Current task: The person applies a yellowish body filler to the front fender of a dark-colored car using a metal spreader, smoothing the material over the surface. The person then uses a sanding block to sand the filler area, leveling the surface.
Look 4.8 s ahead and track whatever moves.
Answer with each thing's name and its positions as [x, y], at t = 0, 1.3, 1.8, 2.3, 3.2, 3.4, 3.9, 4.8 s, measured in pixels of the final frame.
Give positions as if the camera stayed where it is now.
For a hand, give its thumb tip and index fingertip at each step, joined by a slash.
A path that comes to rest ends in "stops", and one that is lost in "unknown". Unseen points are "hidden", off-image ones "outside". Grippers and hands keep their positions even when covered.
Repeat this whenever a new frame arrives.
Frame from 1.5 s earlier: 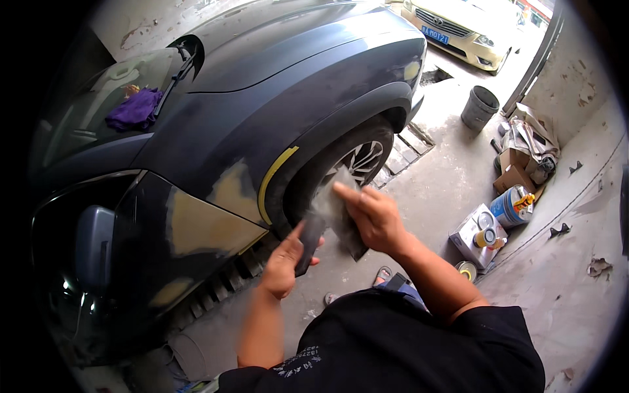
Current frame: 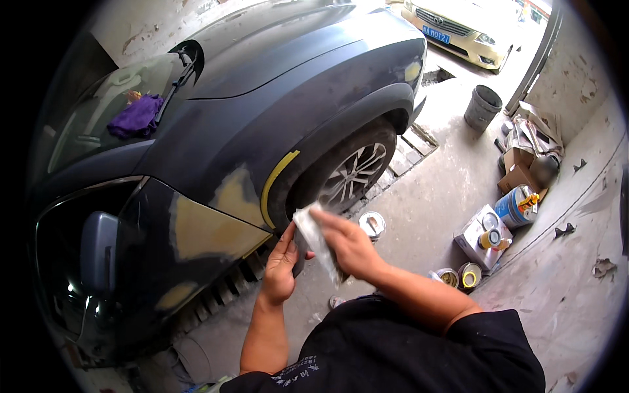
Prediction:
stained silver metal spreader: [317, 244] [328, 240] [325, 266] [319, 243] [346, 273] [329, 239] [321, 262] [321, 259]
dark metal spreader: [299, 252] [301, 248] [295, 234] [296, 251] [305, 287] [306, 290] [289, 274] [287, 277]
left hand: [292, 243]/[298, 220] [298, 249]/[297, 223] [288, 245]/[290, 224] [285, 246]/[289, 224] [290, 280]/[297, 266] [294, 284]/[304, 263] [272, 266]/[300, 253] [278, 255]/[304, 255]
right hand: [326, 230]/[313, 212] [330, 236]/[317, 221] [326, 253]/[315, 241] [319, 241]/[310, 227] [334, 259]/[317, 252] [324, 233]/[306, 224] [322, 262]/[305, 249] [319, 267]/[303, 258]

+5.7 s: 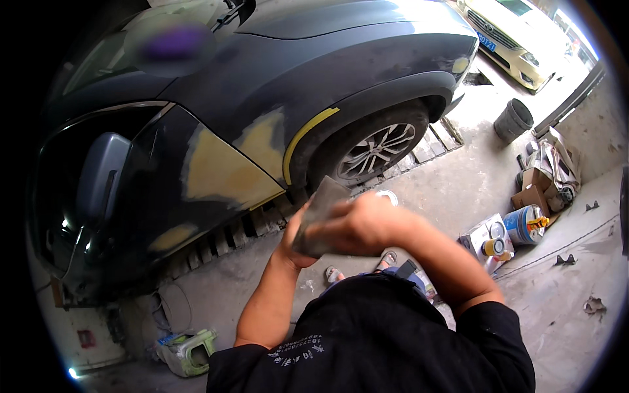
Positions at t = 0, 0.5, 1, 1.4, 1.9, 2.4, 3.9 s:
stained silver metal spreader: [339, 239] [349, 219] [359, 185] [354, 206] [369, 158] [375, 184] [323, 183]
dark metal spreader: [320, 213] [313, 200] [315, 202] [311, 202] [321, 220] [323, 213] [314, 232]
left hand: [315, 197]/[338, 195] [319, 195]/[289, 176] [313, 204]/[287, 177] [301, 206]/[291, 176] [317, 225]/[318, 198] [310, 231]/[326, 216] [303, 212]/[302, 195]
right hand: [339, 244]/[314, 232] [348, 206]/[336, 192] [363, 172]/[356, 154] [354, 193]/[343, 176] [373, 157]/[372, 124] [384, 188]/[378, 148] [330, 191]/[333, 183]

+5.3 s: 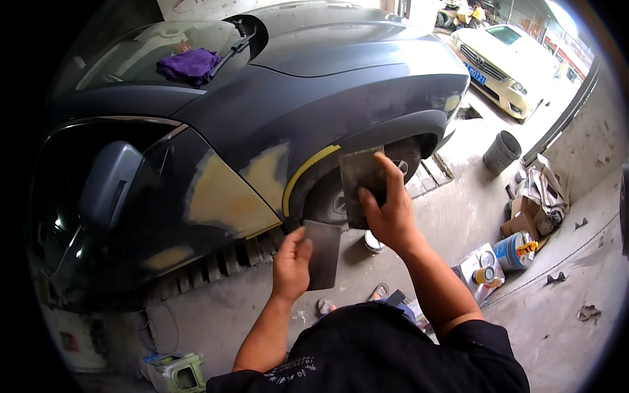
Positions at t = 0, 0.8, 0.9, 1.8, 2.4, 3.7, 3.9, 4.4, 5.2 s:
stained silver metal spreader: [363, 187] [323, 270] [330, 269] [340, 250] [352, 276] [310, 276] [296, 271] [281, 262] [283, 285]
dark metal spreader: [321, 254] [284, 254] [287, 251] [306, 263] [320, 301] [306, 303] [301, 302] [306, 286] [303, 266]
left hand: [310, 240]/[309, 227] [271, 248]/[268, 242] [274, 243]/[271, 234] [302, 261]/[293, 251] [319, 269]/[314, 263] [302, 275]/[306, 269] [287, 272]/[295, 274] [276, 269]/[269, 260] [291, 284]/[282, 270]
right hand: [366, 190]/[380, 156] [337, 280]/[316, 264] [339, 277]/[322, 259] [340, 242]/[352, 240] [345, 272]/[354, 261] [312, 264]/[319, 266] [317, 271]/[326, 279] [313, 300]/[306, 281] [299, 264]/[302, 244]

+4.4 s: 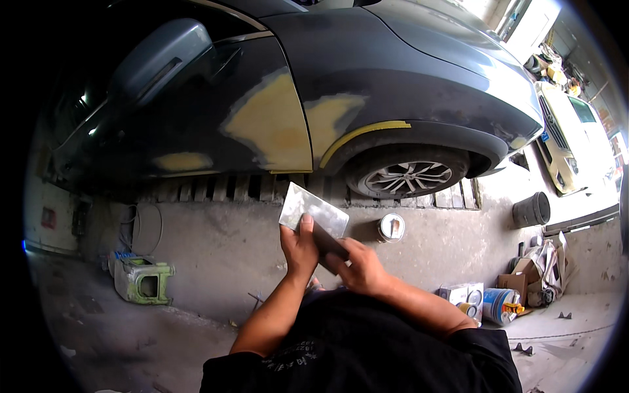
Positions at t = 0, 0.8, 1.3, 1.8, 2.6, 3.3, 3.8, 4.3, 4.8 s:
stained silver metal spreader: [313, 211] [311, 236] [309, 231] [302, 229] [311, 225] [315, 239] [319, 253] [308, 235] [302, 228]
dark metal spreader: [330, 247] [345, 226] [340, 240] [343, 225] [346, 235] [350, 217] [351, 211] [337, 231] [346, 233]
left hand: [306, 216]/[300, 204] [321, 239]/[318, 221] [317, 234]/[315, 212] [312, 234]/[308, 215] [318, 231]/[315, 211] [326, 239]/[325, 233] [311, 237]/[313, 234] [300, 223]/[301, 213] [284, 211]/[290, 201]
right hand: [331, 264]/[332, 241] [343, 222]/[353, 202] [336, 238]/[344, 219] [342, 221]/[351, 199] [347, 227]/[356, 210] [348, 213]/[359, 195] [349, 196]/[335, 177] [329, 245]/[337, 238] [350, 240]/[353, 230]

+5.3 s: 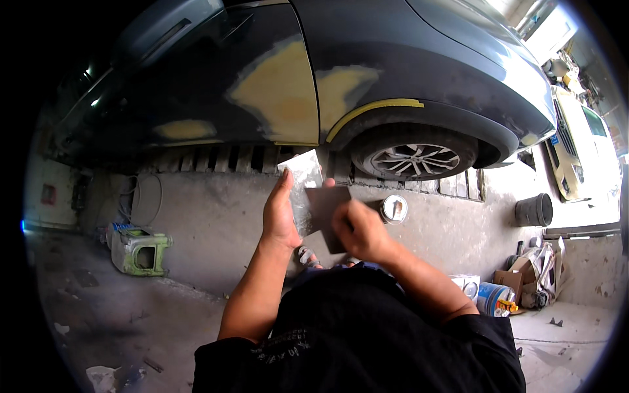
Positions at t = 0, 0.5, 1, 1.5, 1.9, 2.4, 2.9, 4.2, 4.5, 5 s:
stained silver metal spreader: [303, 189] [308, 180] [308, 179] [313, 190] [297, 189] [329, 205] [329, 222] [288, 226] [304, 220] [308, 250]
dark metal spreader: [329, 217] [328, 214] [334, 192] [384, 152] [348, 228] [354, 245] [365, 202] [358, 214] [346, 207] [319, 215]
left hand: [287, 170]/[315, 166] [291, 165]/[315, 154] [291, 163]/[309, 145] [290, 167]/[312, 165] [280, 174]/[284, 168] [326, 195]/[329, 186] [327, 210]/[327, 206] [281, 196]/[304, 199] [277, 200]/[314, 195] [285, 200]/[323, 195]
right hand: [339, 220]/[341, 218] [335, 221]/[337, 216] [339, 200]/[341, 196] [383, 161]/[416, 114] [359, 225]/[362, 193] [341, 227]/[350, 228] [367, 209]/[375, 201] [361, 208]/[367, 210] [346, 206]/[361, 167] [329, 213]/[339, 185]

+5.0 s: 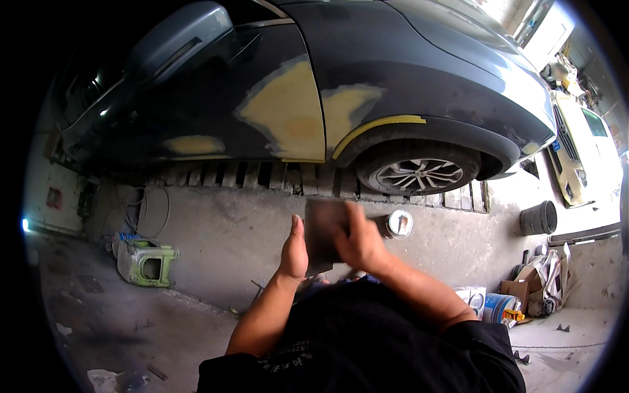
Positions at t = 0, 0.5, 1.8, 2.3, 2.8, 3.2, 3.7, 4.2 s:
stained silver metal spreader: [316, 263] [320, 258] [311, 197] [310, 205] [311, 254] [298, 235] [281, 209] [291, 225]
dark metal spreader: [326, 230] [327, 217] [309, 224] [302, 234] [303, 211] [299, 216] [322, 214] [321, 199]
left hand: [295, 216]/[330, 211] [291, 212]/[334, 211] [282, 205]/[319, 198] [282, 205]/[321, 205] [290, 206]/[320, 209] [286, 204]/[316, 206] [280, 210]/[289, 203] [292, 219]/[294, 208]
right hand: [336, 229]/[346, 201] [337, 221]/[339, 199] [323, 227]/[319, 205] [312, 238]/[308, 216] [315, 210]/[313, 188] [310, 219]/[311, 199] [324, 210]/[341, 190] [323, 196]/[339, 174]

